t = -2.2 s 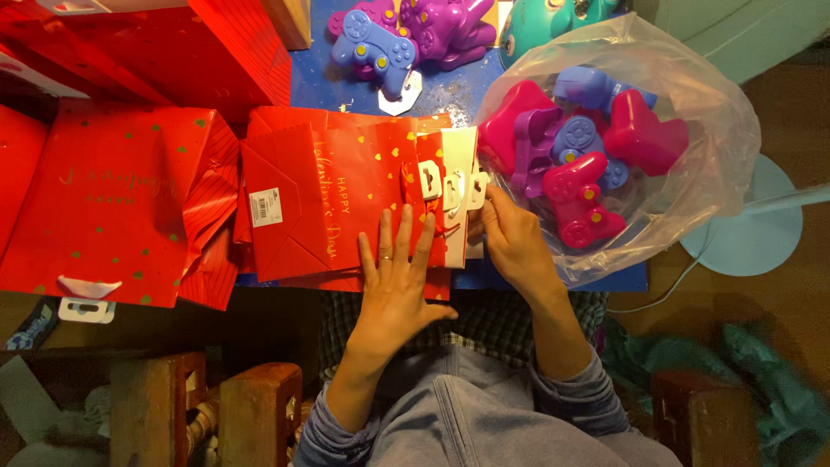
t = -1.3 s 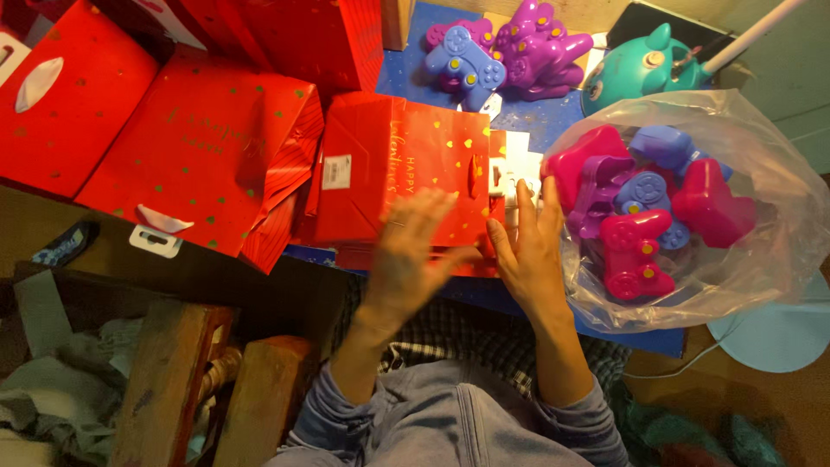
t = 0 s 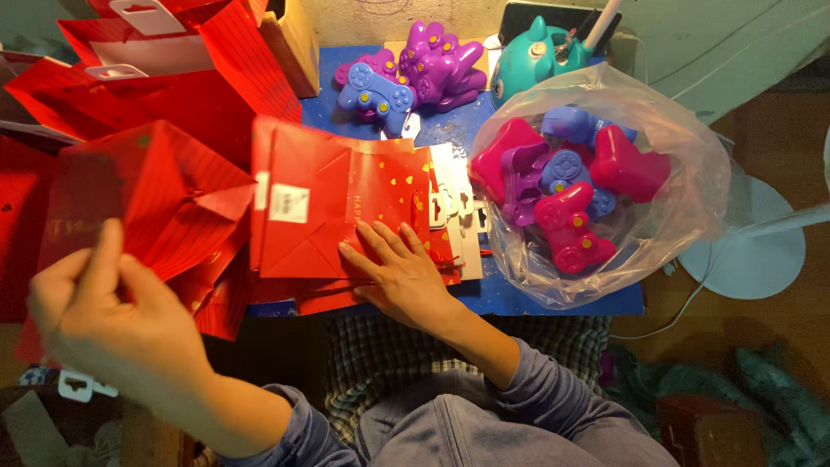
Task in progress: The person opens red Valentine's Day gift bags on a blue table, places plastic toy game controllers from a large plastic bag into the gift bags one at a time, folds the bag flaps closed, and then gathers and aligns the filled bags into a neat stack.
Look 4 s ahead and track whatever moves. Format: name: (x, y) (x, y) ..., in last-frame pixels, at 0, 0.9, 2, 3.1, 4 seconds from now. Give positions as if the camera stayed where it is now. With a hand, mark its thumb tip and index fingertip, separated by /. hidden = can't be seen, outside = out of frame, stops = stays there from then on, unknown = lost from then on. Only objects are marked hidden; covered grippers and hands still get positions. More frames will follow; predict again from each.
red Valentine's gift bag with white handles: (130, 227) (382, 192) (400, 198) (448, 157) (410, 158)
stack of folded red gift bags: (353, 208) (308, 223) stops
left hand: (126, 280)/(113, 232) (407, 293)/(377, 223) (399, 296)/(399, 248) (452, 215)/(463, 187) (381, 186)/(377, 158)
right hand: (358, 293)/(343, 246) (466, 202)/(436, 190) (478, 205)/(470, 212) (432, 212)/(435, 200) (462, 276)/(460, 248)

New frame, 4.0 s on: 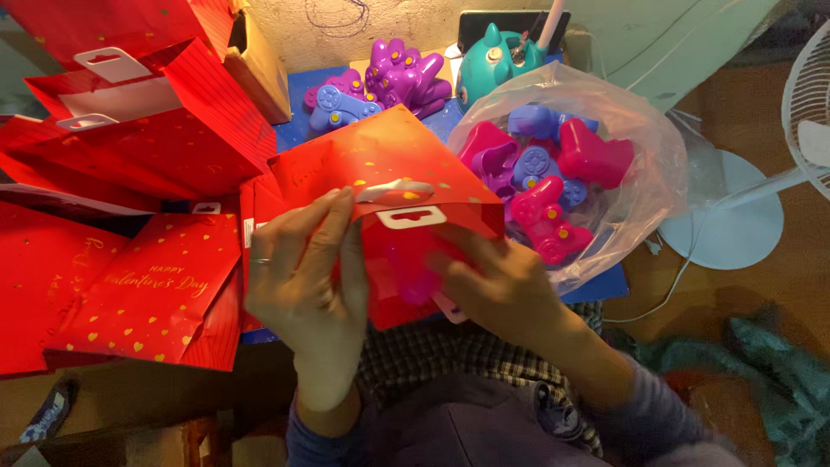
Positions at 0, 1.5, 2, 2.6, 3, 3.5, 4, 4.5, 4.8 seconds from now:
red Valentine's gift bag with white handles: (383, 182) (383, 181) (383, 181) (383, 181) (383, 181) (395, 193) (390, 180) (390, 161) (390, 149)
pink toy game controller: (412, 266) (486, 239) (471, 244) (450, 246) (442, 246) (573, 166) (550, 176) stops
left hand: (355, 212)/(348, 187) (442, 252)/(418, 222) (437, 257)/(407, 235) (415, 261)/(394, 245) (414, 264)/(386, 235) (439, 277)/(430, 246) (427, 289)/(417, 248) (406, 245)/(396, 205) (397, 206)/(385, 201)
right hand: (446, 287)/(441, 260) (493, 269)/(538, 224) (486, 270)/(527, 237) (469, 279)/(490, 241) (461, 278)/(476, 232) (544, 206)/(585, 158) (505, 241)/(527, 203) (415, 281)/(409, 269) (420, 275)/(411, 254)

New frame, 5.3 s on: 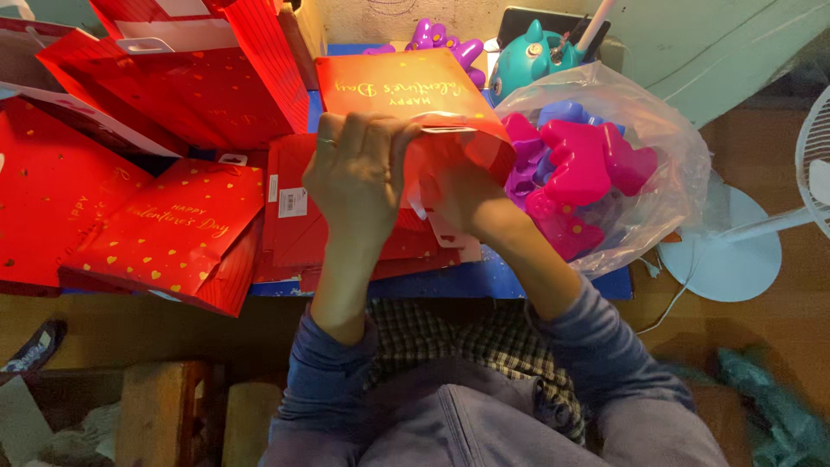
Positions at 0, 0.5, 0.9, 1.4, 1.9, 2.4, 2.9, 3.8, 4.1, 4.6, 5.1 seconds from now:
red Valentine's gift bag with white handles: (412, 110) (438, 129) (420, 123) (332, 149) (339, 164) stops
black toy game controller: hidden hidden hidden (483, 224) (475, 213) (463, 221) (464, 232) (471, 231) (473, 234) (460, 243) (455, 241)
left hand: (414, 120)/(402, 125) (466, 180)/(454, 181) (413, 158)/(403, 157) (358, 219)/(350, 214) (445, 266)/(408, 213) (448, 271)/(424, 231) (444, 268)/(432, 242) (428, 261)/(426, 221) (424, 259)/(431, 228) (398, 250)/(431, 245) (406, 250)/(435, 247)
right hand: (426, 178)/(425, 159) (412, 145)/(414, 114) (419, 186)/(425, 149) (465, 263)/(532, 223) (468, 252)/(496, 216) (491, 255)/(503, 208) (498, 264)/(505, 228) (502, 266)/(520, 210) (510, 254)/(514, 209) (501, 259)/(481, 220) (506, 248)/(466, 230)

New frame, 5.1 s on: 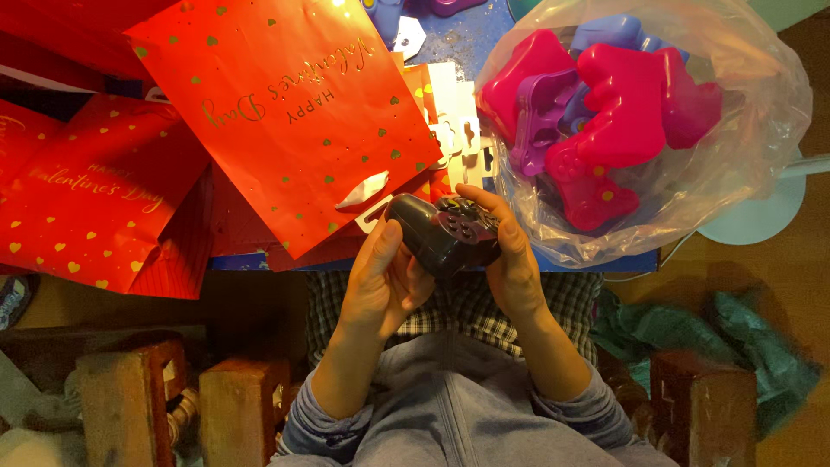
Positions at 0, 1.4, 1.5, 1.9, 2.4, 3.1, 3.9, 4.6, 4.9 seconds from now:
red Valentine's gift bag with white handles: (287, 114) (287, 114) (287, 114) (287, 114) (283, 91) (351, 172) (373, 200) (366, 196) (364, 192)
black toy game controller: (445, 233) (669, 118) (673, 120) (666, 106) (634, 134) stops
clear plastic bag of toy controllers: (642, 130) (631, 121) (630, 117) (628, 110) (607, 110) stops
left hand: (384, 223)/(421, 216) (515, 204)/(535, 189) (517, 203)/(546, 185) (496, 221)/(511, 200) (262, 172)/(206, 143) (269, 166)/(214, 112) (322, 197)/(288, 139) (311, 178)/(280, 125) (300, 179)/(256, 121)
right hand: (511, 224)/(461, 190) (694, 157)/(702, 125) (669, 150)/(697, 125) (623, 148)/(701, 108) (396, 134)/(420, 63) (442, 118)/(451, 55) (431, 169)/(435, 84) (419, 149)/(422, 76) (437, 147)/(444, 74)

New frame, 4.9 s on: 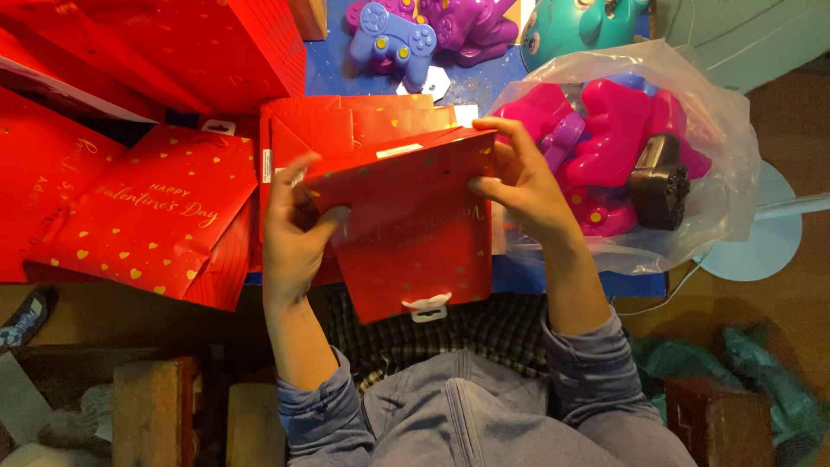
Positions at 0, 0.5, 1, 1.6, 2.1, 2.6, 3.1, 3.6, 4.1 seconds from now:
red Valentine's gift bag with white handles: (409, 223) (413, 220) (450, 219) (423, 240) (419, 230) (414, 221) (348, 178) (375, 180) (376, 187)
left hand: (348, 210)/(315, 159) (307, 235)/(267, 150) (389, 189)/(361, 149) (380, 203)/(346, 148) (342, 239)/(354, 210) (288, 241)/(310, 185) (311, 225)/(239, 192) (333, 258)/(239, 246) (392, 163)/(350, 121)
right hand: (474, 185)/(480, 123) (489, 151)/(496, 101) (444, 179)/(416, 156) (473, 180)/(493, 112) (468, 181)/(459, 161) (505, 185)/(494, 170) (482, 201)/(525, 127) (391, 280)/(372, 218) (403, 268)/(380, 233)

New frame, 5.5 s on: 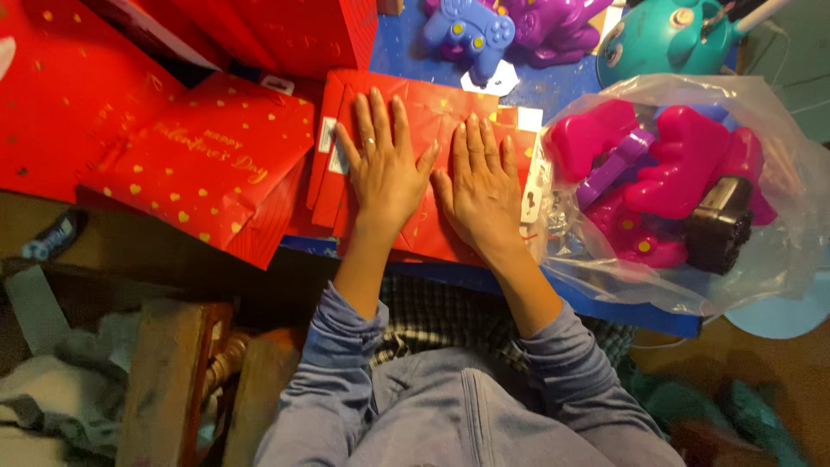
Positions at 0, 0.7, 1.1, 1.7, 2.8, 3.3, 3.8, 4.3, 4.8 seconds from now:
red Valentine's gift bag with white handles: (431, 175) (448, 185) (451, 184) (453, 187) (298, 212) stops
red Valentine's gift bag with red handles: (207, 162) (207, 162) (207, 158) (213, 162) (477, 166) (519, 199) (516, 230) (518, 229) (500, 203)
stack of folded red gift bags: (327, 149) (346, 119) (348, 171) stops
left hand: (441, 138)/(390, 81) (416, 160)/(367, 106) (320, 152)/(292, 109) (240, 151)/(237, 136) (336, 193)/(328, 186) (443, 251)/(432, 226) (409, 238)/(386, 193) (411, 280)/(462, 214) (428, 276)/(487, 222)
right hand: (434, 172)/(461, 124) (414, 270)/(403, 181) (411, 270)/(408, 183) (413, 270)/(406, 186) (508, 246)/(607, 207) (508, 254)/(505, 255) (528, 316)/(519, 304) (476, 259)/(477, 222) (476, 211)/(468, 199)

